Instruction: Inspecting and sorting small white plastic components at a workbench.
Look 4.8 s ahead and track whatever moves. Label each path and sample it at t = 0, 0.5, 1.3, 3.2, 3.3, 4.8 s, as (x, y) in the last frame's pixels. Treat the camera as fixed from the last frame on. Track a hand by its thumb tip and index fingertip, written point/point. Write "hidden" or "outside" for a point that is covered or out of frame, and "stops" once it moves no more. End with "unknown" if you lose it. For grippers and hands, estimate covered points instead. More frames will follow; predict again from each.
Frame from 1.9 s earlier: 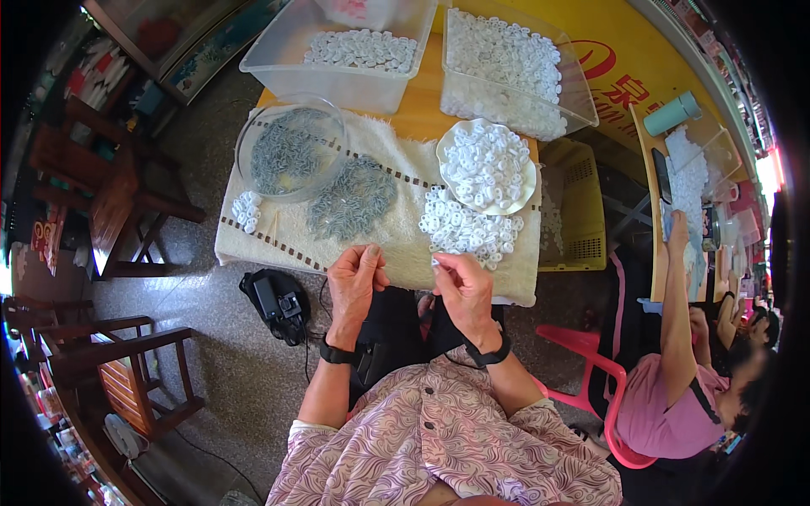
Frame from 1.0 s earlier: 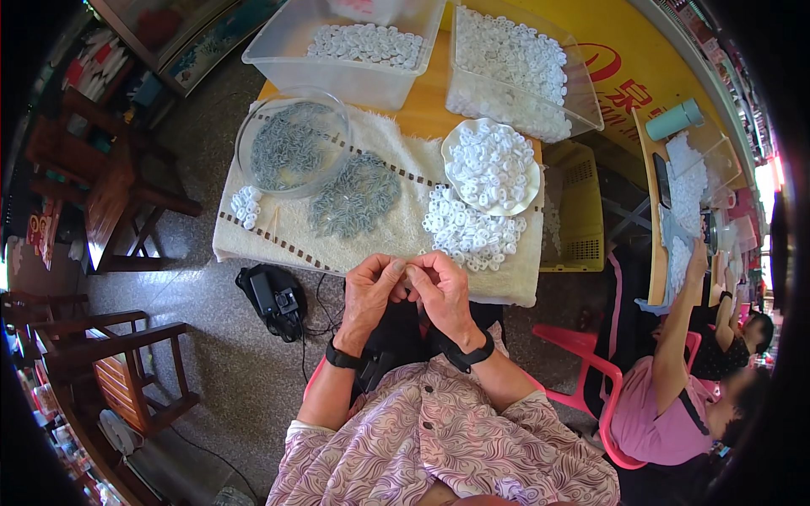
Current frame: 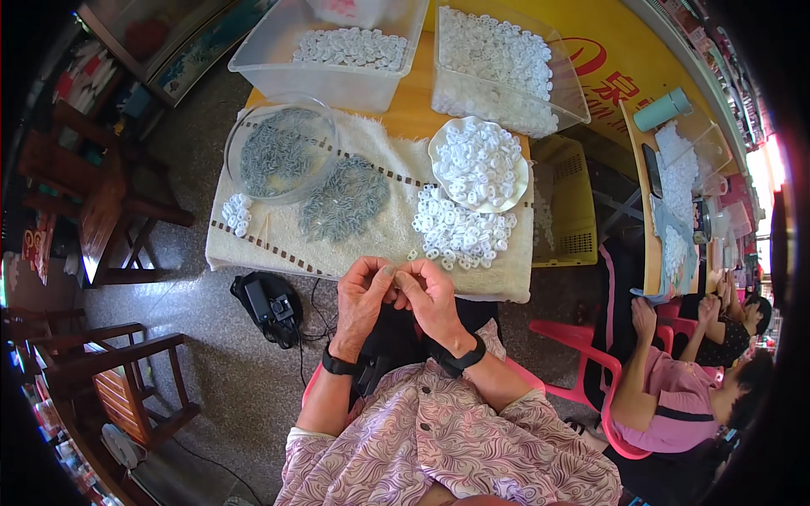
left hand: (389, 267)/(391, 269) (383, 267)/(386, 272) (383, 272)/(383, 274) (361, 249)/(360, 244) (361, 249)/(361, 245) (393, 265)/(393, 252)
right hand: (397, 274)/(396, 276) (392, 276)/(394, 277) (391, 279)/(391, 285) (433, 280)/(431, 273) (429, 278)/(426, 270) (417, 270)/(413, 263)

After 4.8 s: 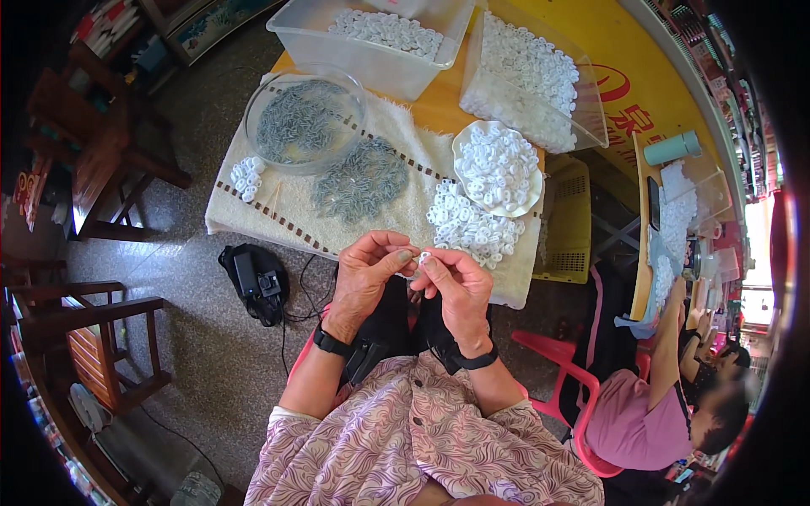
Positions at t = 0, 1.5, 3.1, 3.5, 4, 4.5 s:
left hand: (403, 253)/(405, 240) (411, 259)/(410, 250) (413, 255)/(414, 258) stops

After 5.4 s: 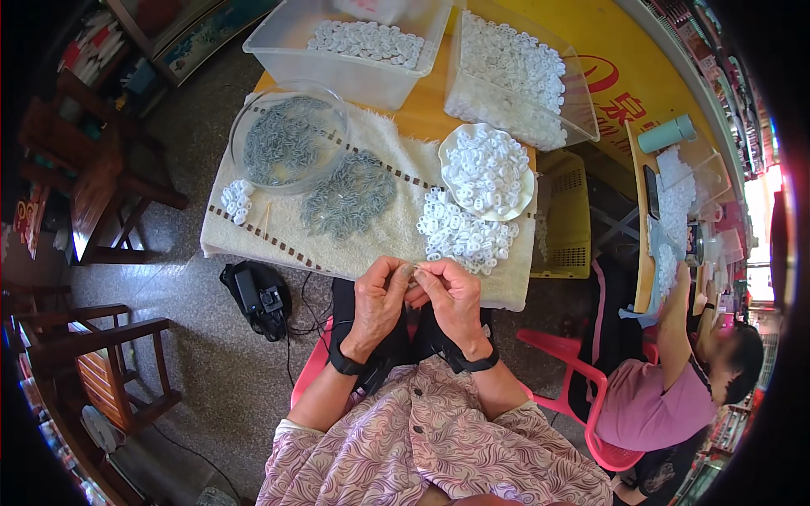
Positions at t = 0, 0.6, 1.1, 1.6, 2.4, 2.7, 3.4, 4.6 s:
small white plastic component: (442, 268) (458, 268) (468, 269) (465, 270) (432, 267) stops
white plastic disc with two holes: hidden (432, 257) (433, 257) (425, 255) (403, 263) (411, 265) (409, 267) (402, 260)
left hand: (407, 268)/(407, 271) (416, 260)/(417, 255) (430, 267)/(431, 254) (421, 258)/(420, 250) (398, 269)/(405, 249) (404, 272)/(411, 258) (412, 278)/(408, 259) (398, 268)/(402, 243)
right hand: (418, 274)/(416, 272) (459, 273)/(455, 271) (469, 274)/(464, 271) (465, 276)/(461, 273) (434, 274)/(431, 269) (434, 267)/(431, 262) (432, 270)/(427, 264) (428, 271)/(427, 265)

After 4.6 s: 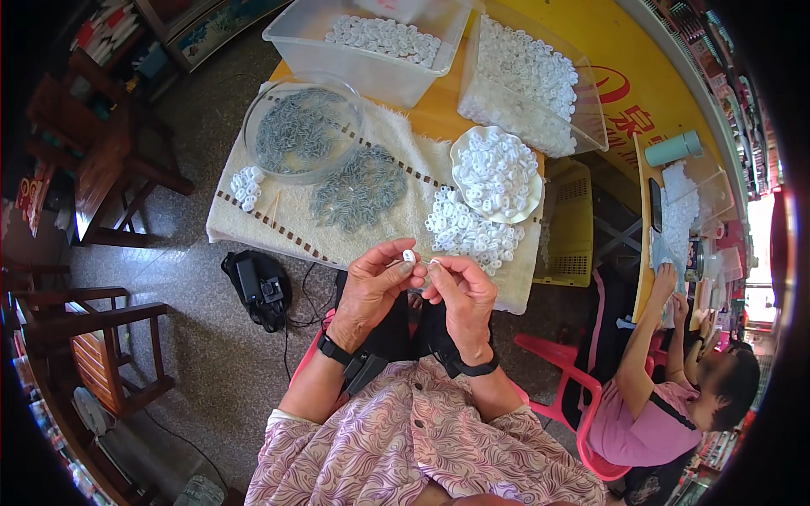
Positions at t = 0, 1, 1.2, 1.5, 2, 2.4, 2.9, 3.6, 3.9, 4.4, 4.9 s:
left hand: (404, 263)/(409, 239) (407, 268)/(415, 246) (409, 270)/(416, 246) (410, 270)/(417, 245) (416, 275)/(420, 250) (417, 273)/(421, 255) (416, 270)/(421, 260) (417, 270)/(419, 272) (416, 266)/(419, 268) (415, 268)/(415, 271) (402, 258)/(413, 268)

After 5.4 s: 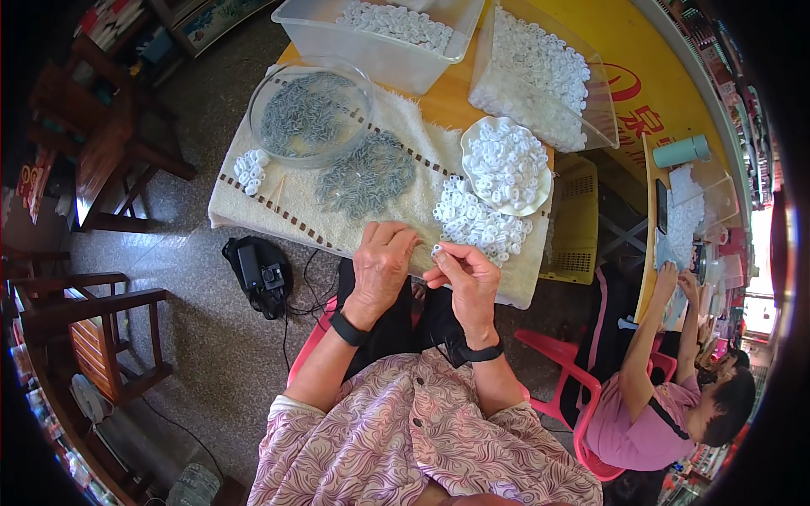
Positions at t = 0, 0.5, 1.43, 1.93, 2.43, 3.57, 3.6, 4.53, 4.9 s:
left hand: (412, 240)/(413, 232) (416, 242)/(417, 258) (417, 252)/(421, 260) (413, 249)/(422, 261) (415, 250)/(423, 260) (407, 244)/(414, 260) (408, 245)/(414, 259) (418, 253)/(416, 259) (423, 256)/(418, 261)

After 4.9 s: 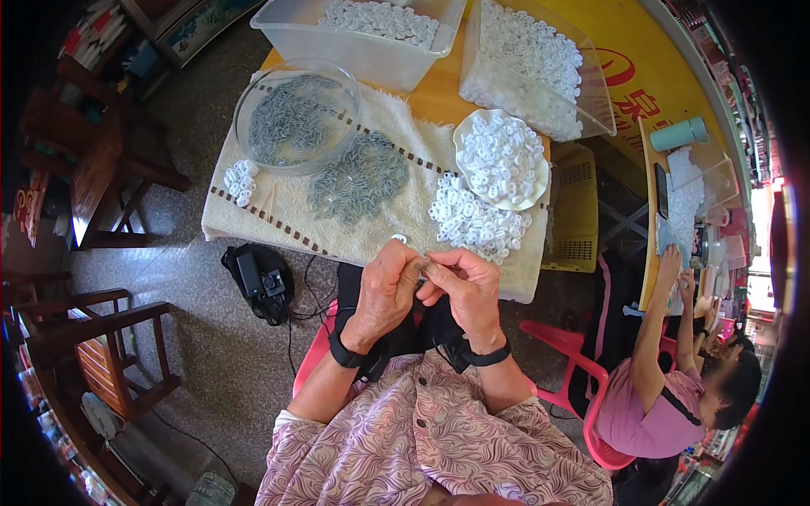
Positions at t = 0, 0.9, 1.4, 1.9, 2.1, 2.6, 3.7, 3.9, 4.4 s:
small white plastic component: (423, 258) (438, 255) (437, 258) (448, 262) (444, 266) (439, 262) stops
white plastic disc with two holes: (399, 238) (399, 238) (402, 246) (404, 253) (404, 254) (412, 256) (418, 264) stops
left hand: (420, 258)/(416, 263) (374, 238)/(374, 232) (396, 253)/(397, 238) (400, 263)/(405, 238) (398, 263)/(404, 238) (410, 268)/(413, 240) (412, 277)/(419, 249) (420, 279)/(424, 250) (423, 278)/(427, 250)
right hand: (432, 266)/(426, 258) (441, 258)/(436, 251) (440, 263)/(436, 255) (451, 269)/(447, 258) (446, 275)/(443, 263) (440, 270)/(439, 257) (439, 274)/(437, 262) stops

